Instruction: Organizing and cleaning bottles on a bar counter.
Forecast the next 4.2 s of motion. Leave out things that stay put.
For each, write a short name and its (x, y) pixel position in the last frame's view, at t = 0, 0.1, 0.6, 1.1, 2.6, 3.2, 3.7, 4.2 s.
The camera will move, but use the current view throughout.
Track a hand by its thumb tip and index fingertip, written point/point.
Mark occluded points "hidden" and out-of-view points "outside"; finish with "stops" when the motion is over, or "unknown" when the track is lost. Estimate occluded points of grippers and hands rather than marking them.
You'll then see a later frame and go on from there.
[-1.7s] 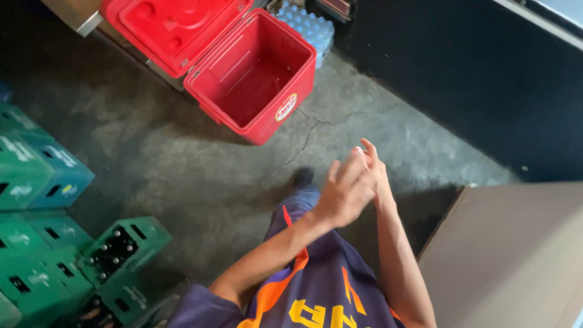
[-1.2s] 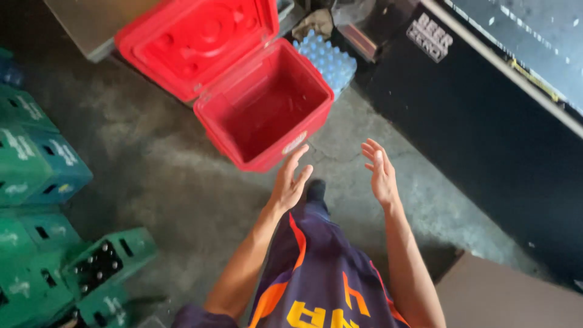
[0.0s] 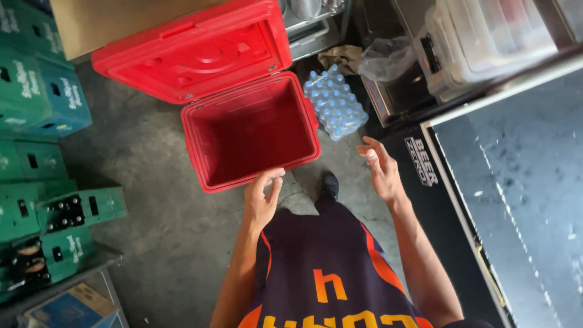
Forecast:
left hand: (280, 177)/(280, 169) (279, 177)/(278, 169) (255, 169)/(253, 160) (203, 205)/(200, 194) (96, 251)/(87, 250) (130, 211)/(123, 208) (93, 218)/(86, 216) (84, 219)/(83, 216)
right hand: (370, 149)/(366, 138) (368, 148)/(363, 137) (348, 130)/(344, 121) (280, 144)/(279, 137) (83, 166)/(86, 169) (113, 131)/(119, 137) (81, 139)/(89, 144) (60, 156)/(68, 162)

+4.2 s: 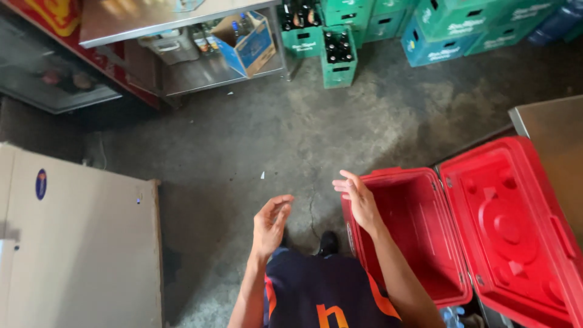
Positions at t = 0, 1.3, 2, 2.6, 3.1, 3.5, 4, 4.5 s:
left hand: (288, 206)/(291, 199) (199, 181)/(207, 173) (163, 209)/(166, 198) (164, 212)/(165, 203) (163, 214)/(164, 204) (167, 215)/(168, 206) (156, 205)/(155, 190) (165, 198)/(166, 185)
right hand: (351, 181)/(342, 172) (250, 188)/(240, 194) (231, 152)/(226, 152) (232, 150)/(228, 151) (227, 154)/(224, 154) (228, 155)/(224, 156) (228, 150)/(223, 149) (237, 153)/(232, 152)

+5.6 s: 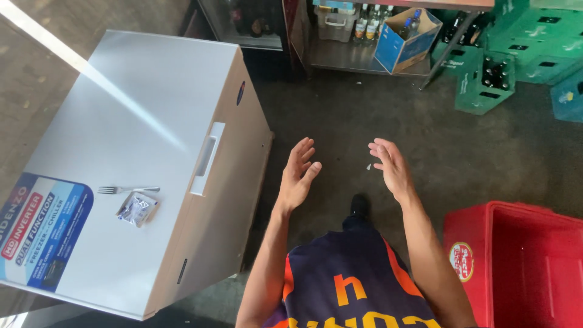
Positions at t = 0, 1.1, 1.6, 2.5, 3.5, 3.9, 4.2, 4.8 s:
left hand: (318, 164)/(310, 139) (298, 128)/(298, 111) (255, 43)/(256, 26) outside outside outside outside outside
right hand: (382, 146)/(376, 140) (386, 98)/(377, 93) (353, 4)/(348, 1) outside outside outside outside outside

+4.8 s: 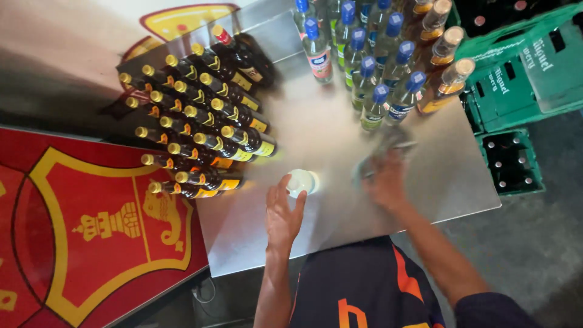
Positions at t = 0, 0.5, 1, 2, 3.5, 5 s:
blue-grey cleaning cloth: (384, 153) (383, 182) (437, 182) (444, 182) (447, 178) (417, 200)
plastic bottle with light blue label: (300, 183) (308, 190) (407, 152) (425, 153) stops
left hand: (304, 193)/(288, 175) (324, 199)/(312, 187) (432, 154)/(424, 140) (420, 100)/(377, 77) (402, 114)/(382, 96) (368, 220)/(361, 207)
right hand: (363, 181)/(372, 156) (378, 209)/(387, 179) (420, 197)/(449, 174) (431, 192)/(460, 168) (431, 193)/(459, 165) (403, 227)/(418, 189)

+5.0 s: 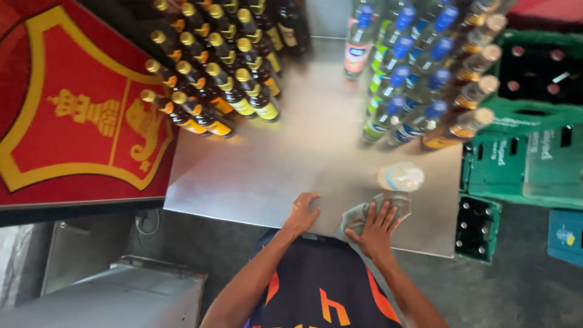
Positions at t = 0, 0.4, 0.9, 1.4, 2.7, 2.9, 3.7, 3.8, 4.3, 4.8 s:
blue-grey cleaning cloth: (372, 215) (308, 176) (275, 180) (256, 185) stops
plastic bottle with light blue label: (400, 177) (400, 177) (400, 177) (400, 177) (400, 177) (400, 177) (400, 177) (400, 177) (391, 180) (357, 176)
brown liquor bottle with red neck: (290, 26) (290, 26) (290, 26) (290, 26) (291, 151) (294, 159) (309, 193) (317, 198) (348, 219) (404, 199)
left hand: (319, 209)/(318, 195) (278, 200)/(276, 183) (261, 191)/(259, 190) (232, 187)/(231, 189) (282, 218)/(290, 196) (255, 209)/(256, 203) (271, 174)/(275, 166) (300, 174)/(306, 161) (384, 196)/(395, 157) (355, 190)/(359, 156)
right hand: (345, 230)/(375, 203) (282, 200)/(293, 173) (260, 202)/(263, 175) (259, 6)/outside (268, 113)/(273, 129) (273, 128)/(275, 143) (301, 175)/(300, 189) (315, 183)/(312, 197) (357, 208)/(351, 215) (426, 186)/(419, 197)

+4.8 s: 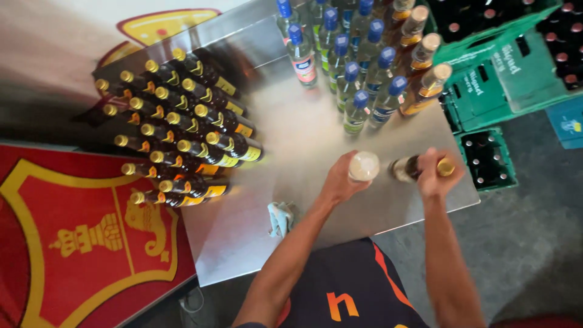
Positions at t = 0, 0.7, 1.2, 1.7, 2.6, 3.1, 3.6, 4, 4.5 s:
plastic bottle with light blue label: (363, 168) (341, 190) (341, 190) (315, 200) (235, 230) stops
brown liquor bottle with red neck: (416, 168) (435, 129) stops
dark bottle with gold cap and yellow label: (237, 147) (237, 147) (235, 147) (248, 160) (249, 166) (288, 178) (335, 187) (369, 166) (388, 147)
left hand: (369, 183)/(356, 150) (327, 207)/(304, 163) (238, 149)/(203, 144) (239, 158)/(226, 151) (247, 167)/(241, 158) (295, 180)/(291, 167) (344, 192)/(335, 178) (328, 216)/(322, 197) (304, 235)/(301, 222)
right hand: (432, 149)/(430, 162) (452, 101)/(458, 109) (349, 201)/(360, 169) (308, 211)/(318, 183) (233, 246)/(227, 213) (268, 243)/(264, 223) (329, 192)/(344, 174) (361, 172)/(384, 157) (382, 151)/(412, 133)

